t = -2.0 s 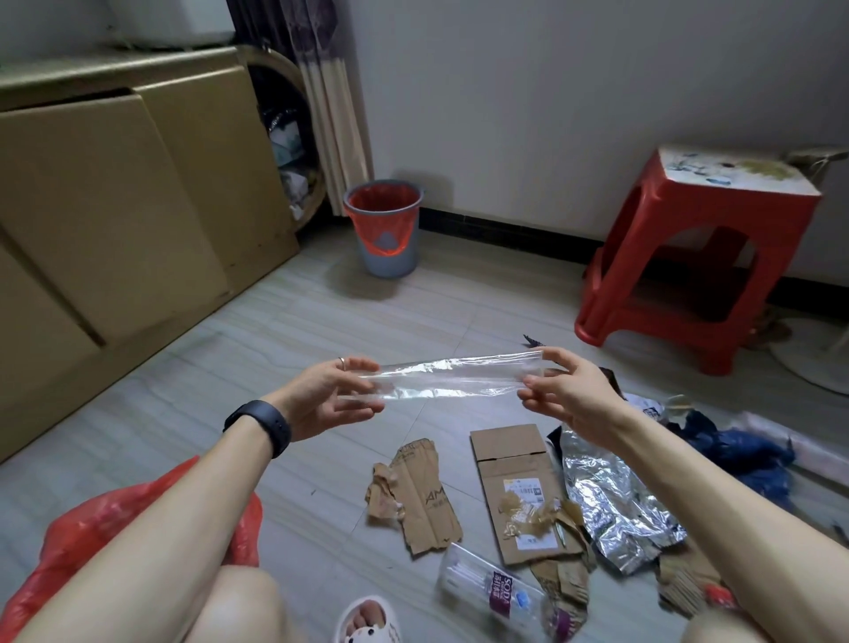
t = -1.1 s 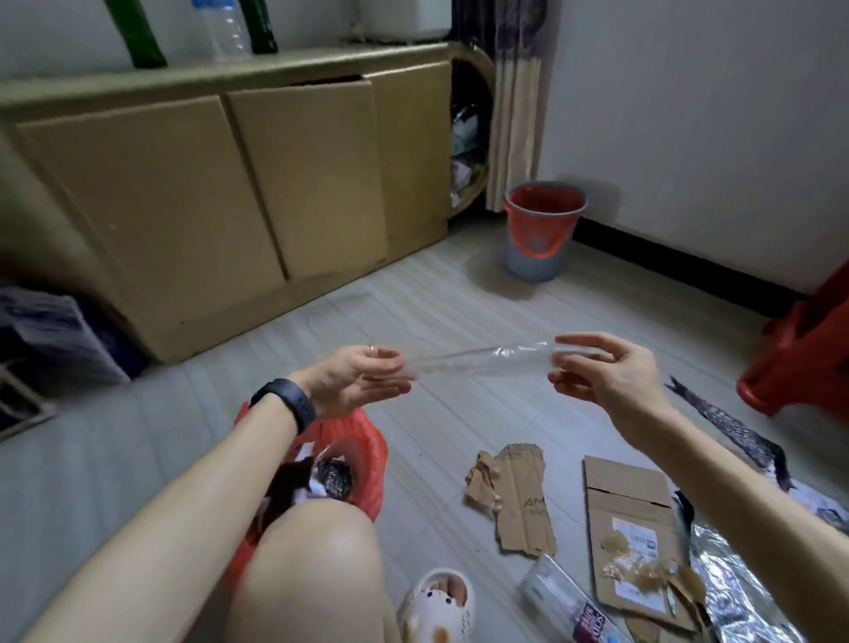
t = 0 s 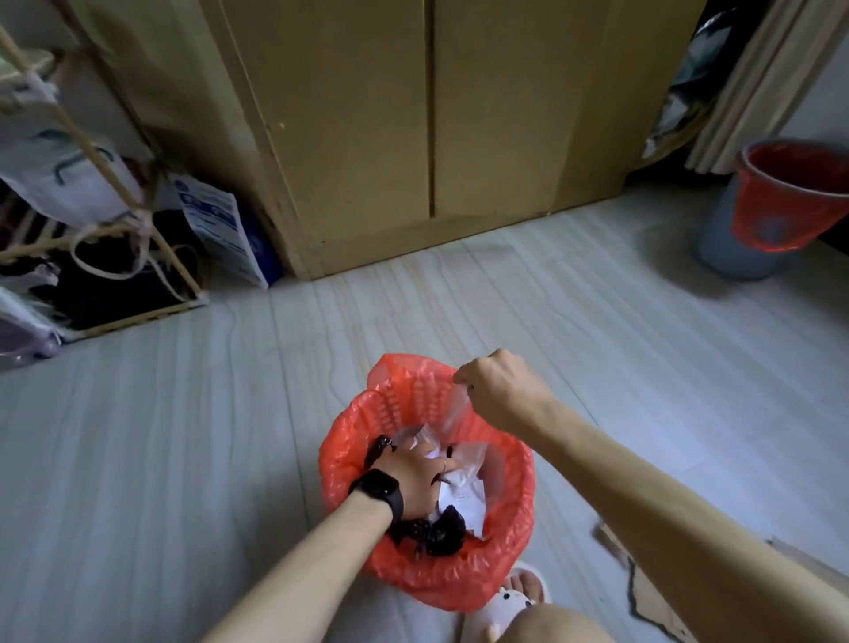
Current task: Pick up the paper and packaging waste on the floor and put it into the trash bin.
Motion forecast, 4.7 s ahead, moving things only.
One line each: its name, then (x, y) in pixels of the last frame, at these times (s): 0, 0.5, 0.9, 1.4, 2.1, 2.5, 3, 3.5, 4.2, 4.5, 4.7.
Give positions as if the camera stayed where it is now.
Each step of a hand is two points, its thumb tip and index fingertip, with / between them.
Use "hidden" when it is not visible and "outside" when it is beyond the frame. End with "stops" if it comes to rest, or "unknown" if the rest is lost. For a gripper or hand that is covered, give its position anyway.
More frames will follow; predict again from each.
clear plastic strip: (451, 415) (445, 397) hidden hidden hidden hidden hidden hidden hidden hidden hidden
black and silver foil snack wrapper: outside outside outside outside outside outside outside (823, 577) (787, 576) (754, 544) (760, 552)
twisted brown packing tape: outside outside outside outside outside outside (810, 596) (794, 494) (775, 472) (748, 478) (748, 478)
left hand: (430, 487)/(456, 458) (447, 450)/(457, 435) (677, 427)/(711, 418) outside outside outside outside outside (843, 571)/outside (808, 529)/(816, 496) (813, 539)/(824, 502)
right hand: (485, 385)/(458, 382) (522, 379)/(493, 339) outside outside outside outside outside outside outside outside outside

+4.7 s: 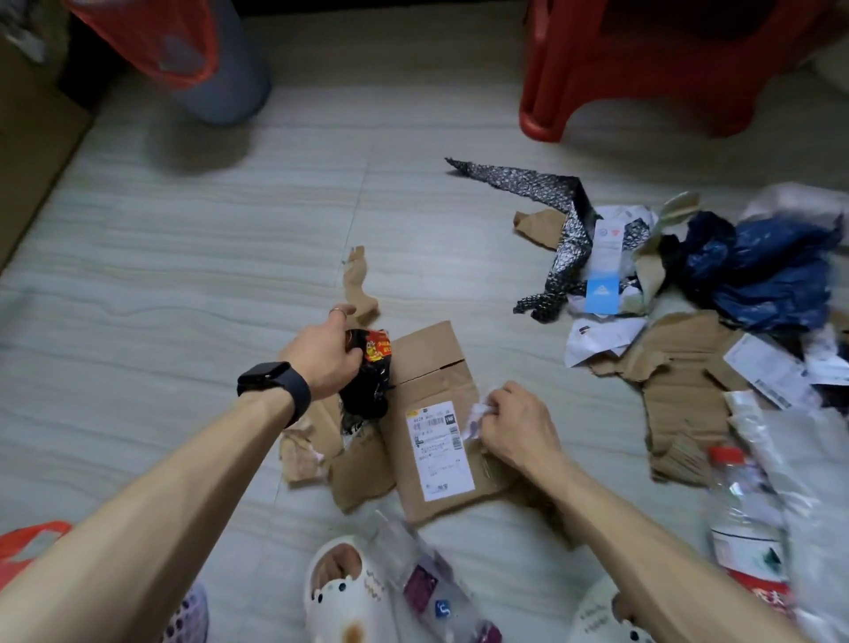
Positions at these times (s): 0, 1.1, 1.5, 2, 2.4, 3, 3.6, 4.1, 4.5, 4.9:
black and silver foil snack wrapper: (369, 374) (403, 409) (345, 408) outside outside outside (100, 630) outside stops
small white paper scrap: (479, 419) (532, 433) (519, 420) (68, 494) outside hidden hidden hidden hidden hidden
crumpled brown cardboard scrap: (302, 451) (302, 451) (302, 451) (302, 451) (302, 451) (302, 451) (302, 451) (302, 451) (302, 451) (297, 417)
left hand: (358, 344)/(351, 301) (386, 392)/(389, 366) (321, 397)/(327, 373) outside outside outside/(57, 606) (134, 632)/(132, 574) outside (209, 434)/(224, 394) (325, 458)/(318, 421)
right hand: (487, 414)/(488, 413) (541, 422)/(547, 431) (532, 416)/(543, 408) (78, 441)/(70, 453) outside outside/(25, 637) outside/(44, 632) (66, 607)/(77, 530) (471, 410)/(470, 361) (546, 500)/(556, 442)

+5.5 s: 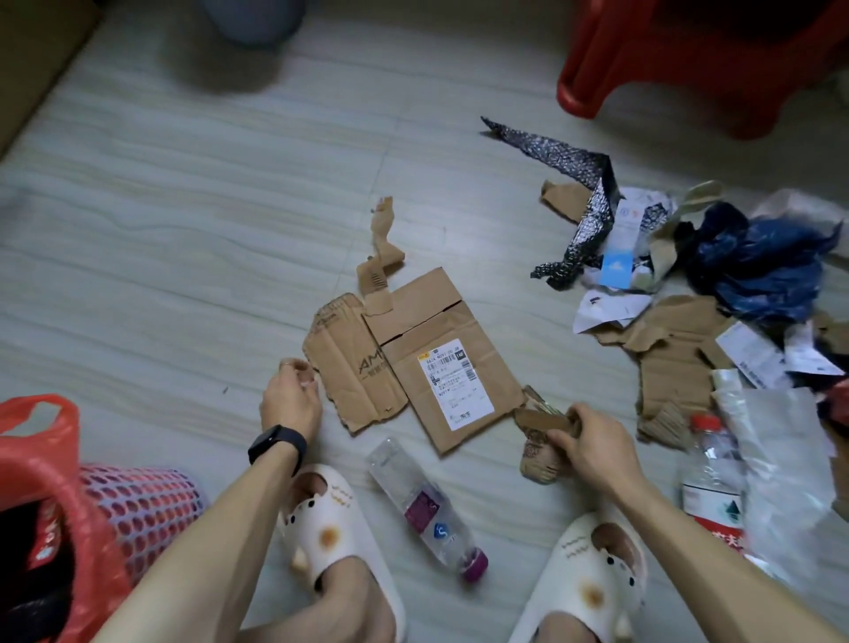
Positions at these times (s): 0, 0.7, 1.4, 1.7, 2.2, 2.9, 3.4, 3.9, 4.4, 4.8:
crumpled brown cardboard scrap: (305, 375) (306, 301) outside hidden hidden hidden hidden hidden hidden hidden
narrow brown cardboard strip: (539, 418) (507, 351) outside hidden hidden hidden hidden hidden hidden hidden
white plastic bag: (783, 471) (783, 471) (783, 471) (783, 471) (783, 471) (783, 471) (791, 496) (807, 403) (816, 239) (667, 355)
left hand: (306, 381)/(305, 372) (272, 328)/(282, 323) outside (31, 594)/(13, 534) (24, 573)/(70, 520) (829, 474)/(817, 428) (694, 439)/(693, 420) outside/(806, 393) outside/(667, 86) (609, 274)/(597, 184)
right hand: (549, 433)/(567, 423) (509, 318)/(500, 303) outside (43, 546)/(75, 488) (80, 515)/(109, 463) outside (813, 520)/outside (840, 455)/(830, 478) outside outside

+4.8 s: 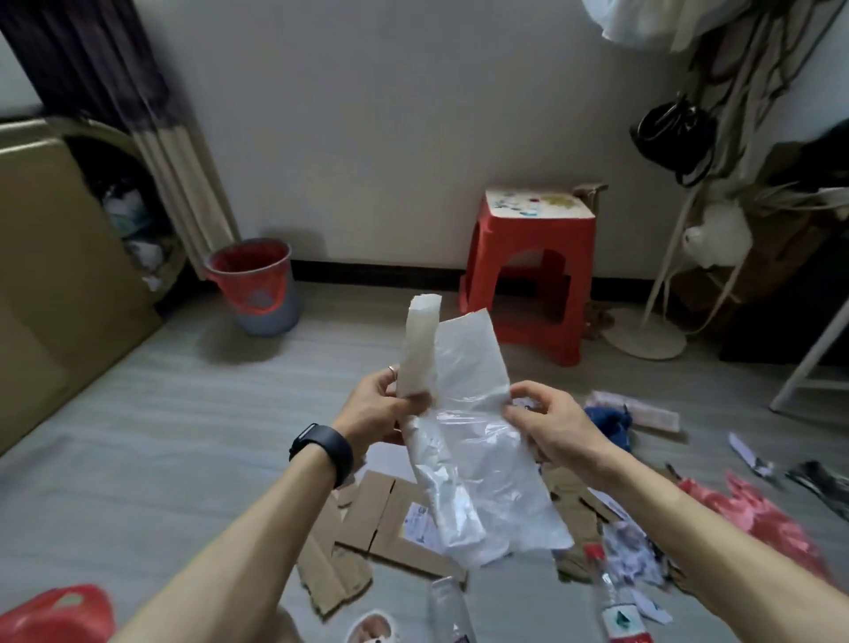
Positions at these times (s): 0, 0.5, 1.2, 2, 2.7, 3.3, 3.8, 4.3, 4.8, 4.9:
white plastic bag: (471, 437) (479, 472) (481, 478) (472, 462) (436, 432) (422, 428) (344, 457) (89, 556) outside outside
left hand: (430, 402)/(425, 380) (433, 396)/(432, 377) (435, 422)/(436, 381) (438, 393)/(432, 410) (405, 414)/(405, 402) (398, 406)/(384, 368) (313, 447)/(306, 415) (77, 573)/(65, 544) outside outside
right hand: (502, 406)/(493, 405) (505, 417)/(493, 409) (510, 424)/(509, 398) (491, 415)/(493, 385) (471, 404)/(461, 397) (454, 396)/(449, 371) (393, 416)/(375, 417) (159, 522)/(153, 487) outside outside

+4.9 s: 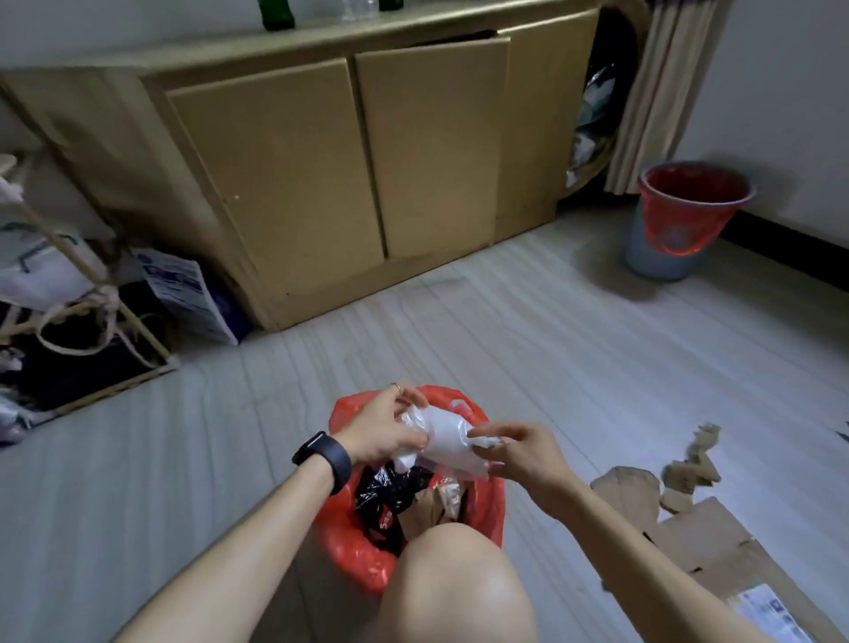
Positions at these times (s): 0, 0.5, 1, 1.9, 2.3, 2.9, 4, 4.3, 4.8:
white plastic bag: (442, 440) (428, 447) (425, 459) (419, 484) stops
torn white paper label: outside outside outside outside outside outside outside outside (835, 435)
left hand: (425, 448)/(422, 411) (410, 448)/(422, 441) (429, 481)/(427, 483) (498, 391)/(503, 386) outside outside outside outside outside
right hand: (477, 451)/(469, 440) (467, 472)/(491, 433) (485, 492)/(482, 445) (600, 446)/(600, 410) outside outside outside outside outside

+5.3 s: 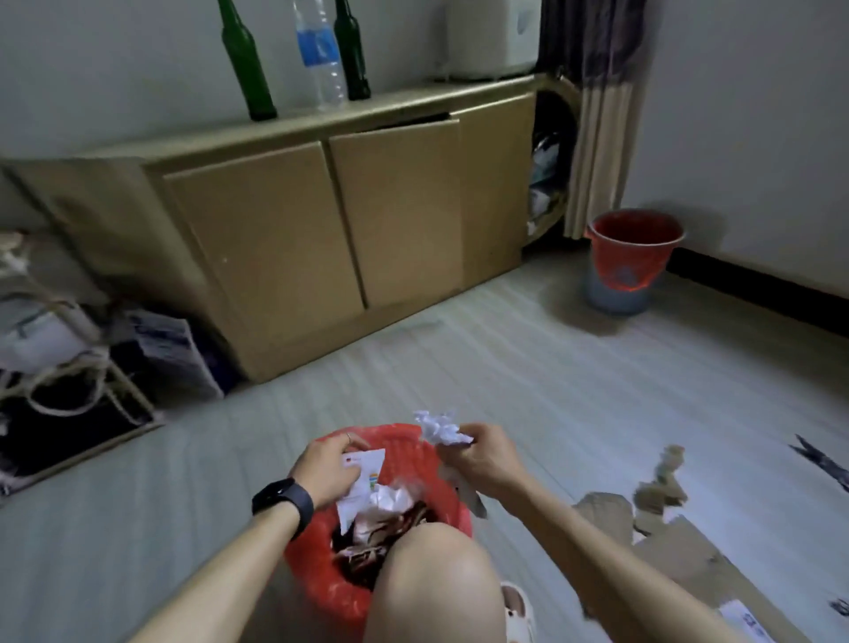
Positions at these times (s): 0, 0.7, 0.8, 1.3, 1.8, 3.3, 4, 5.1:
crumpled white paper: (442, 431) hidden hidden hidden hidden hidden (366, 509) (366, 509)
tape strip with white paper: outside outside outside outside outside (710, 403) (382, 465) hidden
black wrapper strip with white paper: outside outside outside outside outside outside (407, 458) hidden
left hand: (352, 470)/(367, 453) (692, 428)/(701, 427) (837, 479)/(848, 479) outside outside (710, 491)/(701, 402) (379, 551)/(375, 482) (439, 546)/(434, 494)
right hand: (444, 451)/(453, 468) outside outside outside outside outside (420, 461)/(413, 450) (445, 535)/(455, 471)

